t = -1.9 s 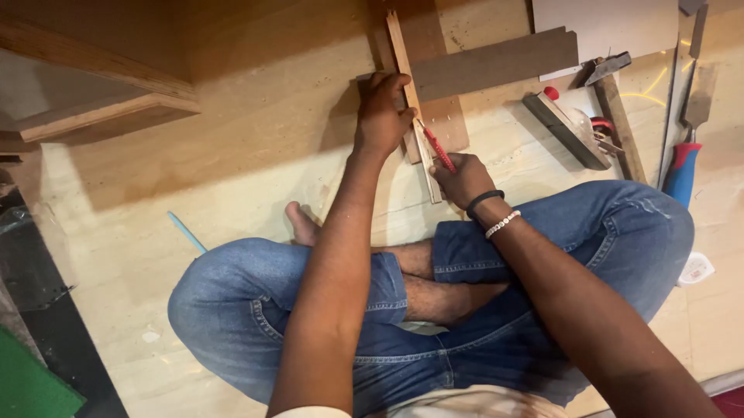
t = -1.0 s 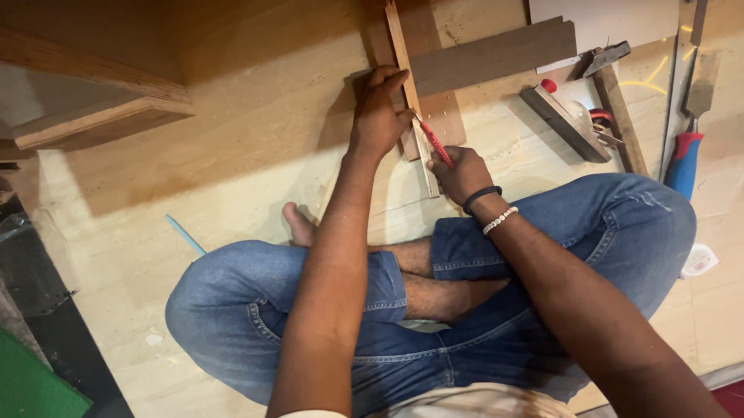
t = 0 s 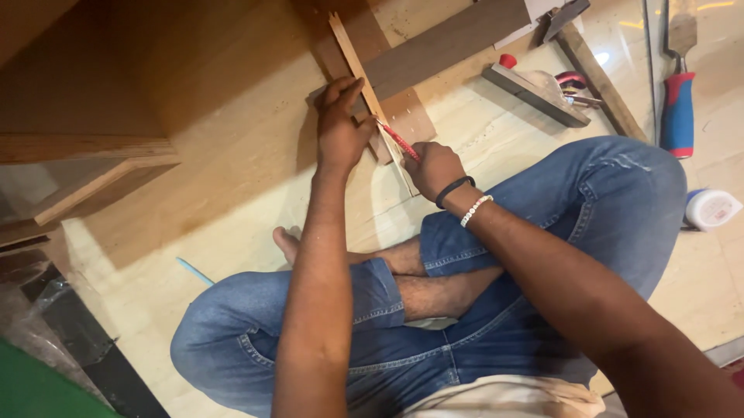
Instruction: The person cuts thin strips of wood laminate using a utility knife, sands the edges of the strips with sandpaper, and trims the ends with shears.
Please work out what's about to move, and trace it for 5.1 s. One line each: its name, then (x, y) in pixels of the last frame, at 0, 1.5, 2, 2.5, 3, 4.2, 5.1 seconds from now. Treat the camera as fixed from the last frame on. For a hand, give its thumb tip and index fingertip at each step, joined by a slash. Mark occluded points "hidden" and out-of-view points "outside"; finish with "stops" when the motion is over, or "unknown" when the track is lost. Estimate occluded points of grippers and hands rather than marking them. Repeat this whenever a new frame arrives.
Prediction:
red utility knife: (400, 142) (406, 130) (401, 128) (403, 126) (395, 123) stops
left hand: (373, 120)/(362, 80) (375, 122)/(362, 82) (385, 131)/(363, 84) stops
right hand: (402, 161)/(412, 162) (404, 145)/(415, 148) (409, 149)/(409, 143) (410, 149)/(408, 143) (403, 143)/(411, 142) stops

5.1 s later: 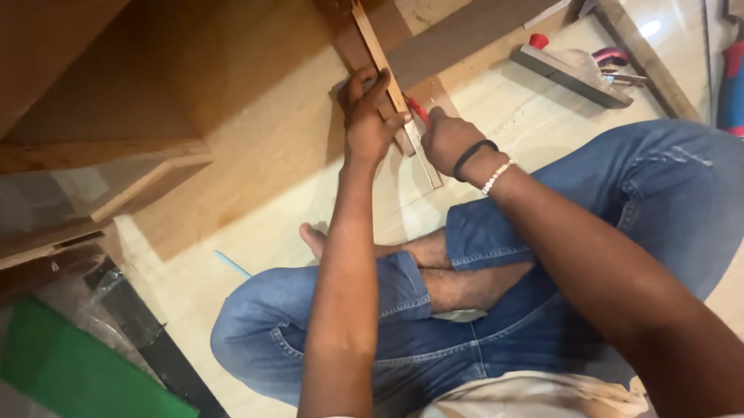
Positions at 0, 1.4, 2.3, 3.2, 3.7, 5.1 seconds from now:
red utility knife: (420, 113) (422, 104) (452, 64) (459, 71) (474, 58) (468, 59)
narrow plywood stick: (396, 95) (381, 97) (348, 97) (309, 78) (343, 100) (328, 112)
gray-brown laminate strip: (448, 41) (448, 41) (448, 41) (433, 35) (425, 2) (395, 28)
left hand: (409, 119)/(387, 73) (407, 111)/(373, 69) (362, 97)/(353, 92) (379, 113)/(346, 76) (383, 94)/(365, 89) (400, 92)/(389, 82)
right hand: (429, 131)/(438, 127) (435, 124)/(423, 82) (451, 90)/(467, 50) (451, 90)/(460, 54) (436, 82)/(445, 63) (413, 97)/(413, 96)

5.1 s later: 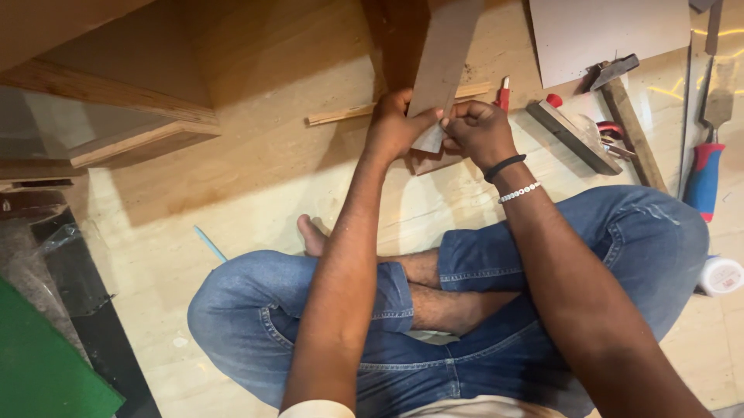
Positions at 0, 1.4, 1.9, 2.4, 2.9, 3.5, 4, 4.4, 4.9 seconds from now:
gray-brown laminate strip: (444, 58) (435, 59) (444, 60) (443, 63) (434, 71) (441, 71) stops
left hand: (438, 112)/(428, 103) (439, 107)/(430, 101) (446, 111)/(433, 114) (447, 123)/(438, 119) (436, 107)/(429, 105) (445, 105)/(423, 123) (440, 98)/(434, 109) (447, 98)/(433, 105) (447, 98)/(440, 103)
right hand: (446, 120)/(446, 120) (448, 121)/(447, 121) (449, 117)/(455, 123) (459, 114)/(459, 111) (450, 115)/(452, 115) (455, 116)/(458, 117) (453, 110)/(454, 112) stops

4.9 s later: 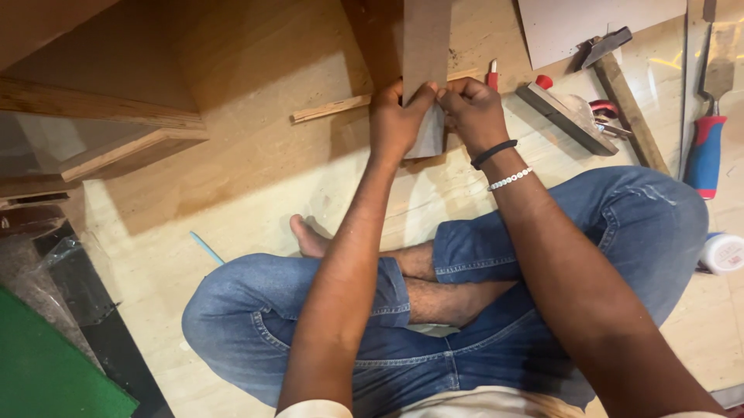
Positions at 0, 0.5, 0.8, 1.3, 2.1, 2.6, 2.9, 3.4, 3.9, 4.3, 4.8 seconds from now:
narrow plywood stick: (372, 100) (372, 100) (372, 100) (372, 100) (372, 100) (372, 100) (372, 100) (372, 100) (372, 100) (349, 107) (297, 94)
gray-brown laminate strip: (425, 58) (435, 57) (434, 54) (431, 57) (438, 56) (418, 56) (406, 53) (408, 52) (435, 56) (505, 50) (463, 64)
thin laminate offcut: hidden hidden hidden (440, 129) (448, 130) (443, 128) (462, 135) (475, 164) (458, 90) (442, 23) (442, 23)
left hand: (432, 84)/(427, 90) (439, 86)/(421, 99) (439, 84)/(429, 88) (436, 83)/(428, 90) (439, 88)/(426, 96) (426, 80)/(425, 90) (416, 75)/(416, 85) (400, 67)/(408, 95) (420, 84)/(405, 112) (379, 102)/(366, 82) (340, 83)/(325, 89)
right hand: (440, 92)/(443, 97) (445, 97)/(448, 104) (444, 91)/(449, 99) (449, 90)/(452, 97) (455, 92)/(453, 98) (445, 91)/(444, 94) (453, 86)/(454, 95) (439, 126)/(440, 133) (481, 71)/(467, 72) (499, 62)/(495, 68) (445, 97)/(448, 92)

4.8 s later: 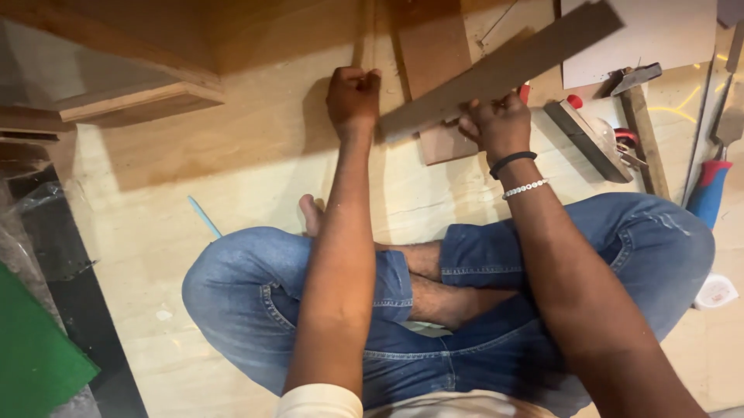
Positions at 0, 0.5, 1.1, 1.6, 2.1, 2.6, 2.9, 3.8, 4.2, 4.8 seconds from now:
narrow plywood stick: (367, 64) (426, 81) (451, 71) (443, 73) (431, 78) (437, 78) (438, 78) stops
left hand: (378, 71)/(362, 74) (448, 95)/(421, 92) (428, 106)/(430, 75) (423, 96)/(406, 69) (427, 96)/(415, 68) (436, 110)/(424, 64) (435, 109)/(425, 63) (422, 106)/(419, 68) stops
right hand: (479, 101)/(482, 97) (472, 101)/(476, 114) (453, 126)/(467, 120) (448, 127)/(458, 119) (432, 144)/(450, 137) stops

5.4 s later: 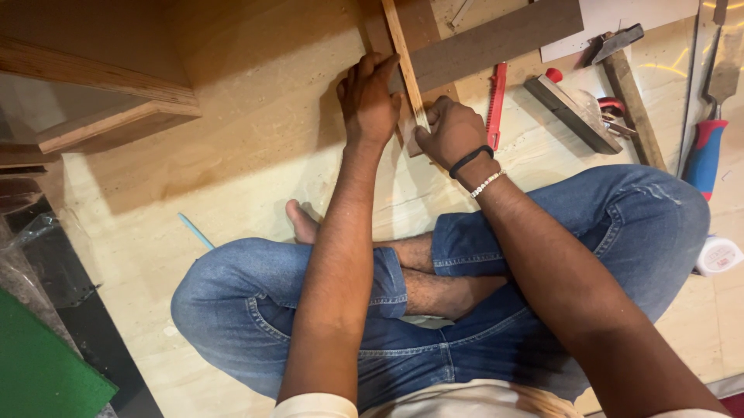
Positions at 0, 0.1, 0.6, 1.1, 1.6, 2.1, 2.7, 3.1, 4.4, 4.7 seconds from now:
red utility knife: (496, 106) (496, 106) (496, 106) (496, 106) (496, 106) (495, 83) (460, 99) (437, 102) (428, 98) (428, 101)
left hand: (399, 99)/(395, 54) (400, 98)/(397, 51) (410, 97)/(398, 55) (412, 98)/(399, 56) (411, 99)/(399, 56) (410, 103)/(399, 64) (417, 114)/(402, 64) (423, 116)/(405, 63) (408, 99)/(408, 65) (416, 98)/(406, 66)
right hand: (418, 131)/(434, 123) (417, 131)/(434, 122) (417, 130)/(433, 121) (417, 131)/(433, 121) (417, 131)/(433, 122) (491, 115)/(489, 100) (472, 92)/(463, 103) (439, 108)/(435, 120) (423, 115)/(432, 109) (418, 144)/(428, 115)

